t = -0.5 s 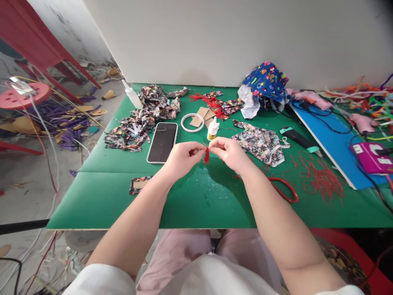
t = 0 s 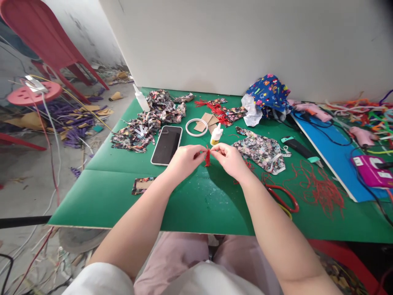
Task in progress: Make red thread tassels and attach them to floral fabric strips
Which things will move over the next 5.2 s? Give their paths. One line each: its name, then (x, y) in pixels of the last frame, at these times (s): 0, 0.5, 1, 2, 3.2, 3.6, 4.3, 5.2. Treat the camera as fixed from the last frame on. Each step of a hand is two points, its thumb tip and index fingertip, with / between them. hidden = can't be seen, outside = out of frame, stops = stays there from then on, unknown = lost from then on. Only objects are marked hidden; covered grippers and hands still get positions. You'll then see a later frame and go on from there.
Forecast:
red thread tassel: (208, 158) (208, 152) (208, 153) (212, 148) (211, 149) (215, 149) (212, 145) (213, 151)
left hand: (205, 154)/(208, 154) (202, 150)/(206, 150) (201, 147)/(204, 149) (197, 144)/(199, 140) (212, 154)/(212, 155) (213, 159)/(211, 163) (215, 152)/(215, 144) (210, 150)/(211, 151)
right hand: (211, 152)/(210, 154) (213, 149)/(213, 151) (212, 150)/(212, 153) (218, 143)/(219, 146) (217, 144)/(218, 145) (224, 139)/(225, 140) (216, 144)/(215, 146) (216, 144)/(215, 148)

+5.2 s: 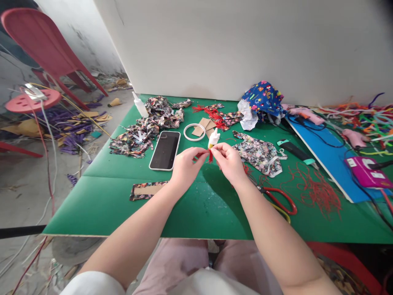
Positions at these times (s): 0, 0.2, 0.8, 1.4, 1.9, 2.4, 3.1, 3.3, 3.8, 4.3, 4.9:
left hand: (207, 154)/(208, 155) (207, 153)/(205, 155) (208, 155)/(209, 153) (207, 156)/(210, 154) (207, 154)/(207, 157) (207, 153)/(206, 157) (206, 157)/(206, 160) (206, 157)/(206, 160) (206, 158)/(204, 166) stops

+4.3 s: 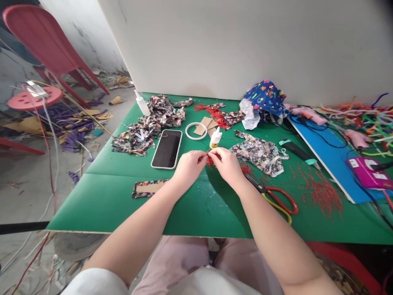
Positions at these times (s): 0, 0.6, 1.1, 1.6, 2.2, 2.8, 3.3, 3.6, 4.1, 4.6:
red thread tassel: (210, 161) (209, 161) (210, 161) (209, 161) (210, 160) (212, 160) (213, 160) (210, 159) (205, 170) (205, 170)
left hand: (207, 157)/(206, 165) (205, 158)/(204, 166) (206, 159)/(204, 167) (204, 160)/(204, 166) (207, 158)/(205, 165) (208, 157)/(208, 162) (209, 158)/(209, 161) (206, 157)/(206, 159) (191, 170)/(191, 172) (167, 178)/(169, 170)
right hand: (211, 153)/(209, 157) (211, 154)/(208, 157) (211, 154)/(209, 157) (210, 154)/(208, 155) (211, 153)/(208, 155) (213, 151)/(211, 153) (212, 153)/(209, 155) (216, 150)/(215, 153) (215, 163)/(214, 164) (224, 162)/(220, 158)

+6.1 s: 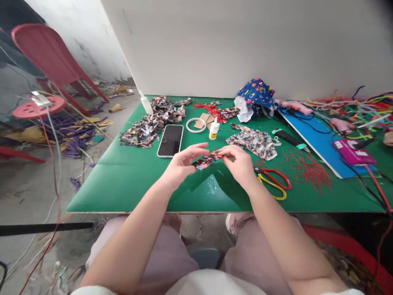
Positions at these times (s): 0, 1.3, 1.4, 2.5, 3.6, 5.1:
floral fabric-covered cardboard strip: (207, 161) (203, 155) (202, 155) (201, 162) (207, 152) (212, 154)
left hand: (203, 167)/(207, 155) (191, 146)/(193, 142) (191, 145)/(194, 145) (189, 144)/(198, 146) (193, 147)/(197, 153) (209, 167)/(209, 164)
right hand: (221, 157)/(218, 157) (211, 162)/(210, 157) (212, 162)/(210, 157) (210, 168)/(208, 167) (220, 154)/(221, 155) (216, 157)/(216, 158)

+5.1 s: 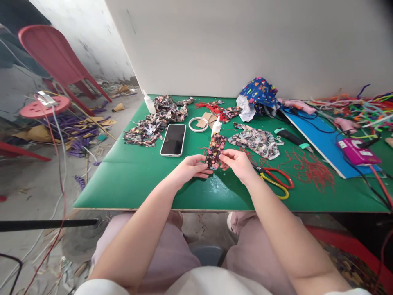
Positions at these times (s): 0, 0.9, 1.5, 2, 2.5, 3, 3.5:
floral fabric-covered cardboard strip: (214, 152) (215, 152) (216, 153) (204, 161) (203, 169) (204, 169) (209, 159)
left hand: (212, 165)/(211, 162) (213, 165)/(211, 163) (213, 165)/(213, 163) (193, 146)/(192, 143) (197, 148)/(196, 150) (198, 149)/(197, 151) (208, 151)/(212, 148)
right hand: (218, 156)/(218, 157) (218, 156)/(218, 158) (220, 154)/(220, 146) (215, 165)/(210, 156) (209, 172)/(208, 172) (209, 172)/(209, 172) (213, 163)/(212, 164)

